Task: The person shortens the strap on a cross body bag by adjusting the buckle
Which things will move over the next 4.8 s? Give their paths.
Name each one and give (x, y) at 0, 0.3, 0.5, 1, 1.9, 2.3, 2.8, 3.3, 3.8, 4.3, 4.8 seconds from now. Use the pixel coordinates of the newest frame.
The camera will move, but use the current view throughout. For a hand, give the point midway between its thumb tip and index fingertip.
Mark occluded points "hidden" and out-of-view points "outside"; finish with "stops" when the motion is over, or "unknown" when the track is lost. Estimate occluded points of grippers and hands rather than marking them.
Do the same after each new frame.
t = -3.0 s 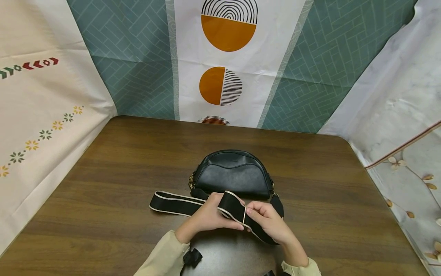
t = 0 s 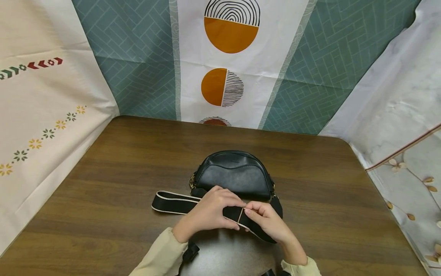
black bag strap with cream edges and buckle: (233, 214) (232, 213) (231, 212) (233, 215) (235, 212) (236, 206) (234, 206) (232, 205) (228, 204) stops
left hand: (242, 219) (240, 217) (239, 217) (242, 220) (245, 215) (247, 208) (245, 209) (238, 207) (221, 203) (210, 208) (206, 212)
right hand: (243, 216) (245, 215) (247, 217) (243, 216) (244, 211) (238, 210) (234, 210) (236, 210) (237, 212) (241, 212) (243, 211)

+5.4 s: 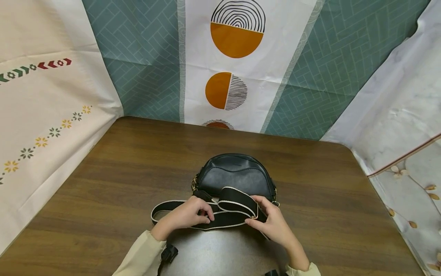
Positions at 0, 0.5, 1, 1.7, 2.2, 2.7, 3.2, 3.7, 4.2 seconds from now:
black bag strap with cream edges and buckle: (227, 217) (224, 217) (222, 212) (220, 211) (218, 209) (218, 207) (216, 213) (217, 217) (224, 219)
left hand: (209, 222) (211, 216) (207, 212) (191, 208) (178, 206) (173, 205) (180, 208) (199, 212) (217, 215)
right hand: (244, 211) (247, 214) (249, 214) (255, 214) (261, 214) (261, 212) (260, 213) (259, 214) (256, 214)

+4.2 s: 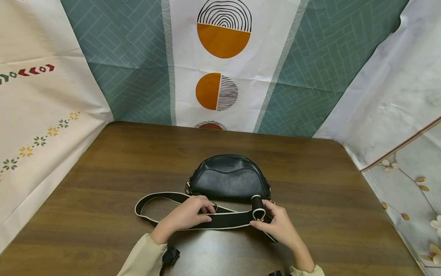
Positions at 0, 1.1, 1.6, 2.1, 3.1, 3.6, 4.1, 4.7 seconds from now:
black bag strap with cream edges and buckle: (218, 222) (227, 220) (229, 216) (234, 219) (218, 215) (217, 213) (219, 219) (228, 217)
left hand: (211, 217) (236, 226) (238, 223) (228, 221) (205, 217) (203, 213) (211, 214) (238, 220)

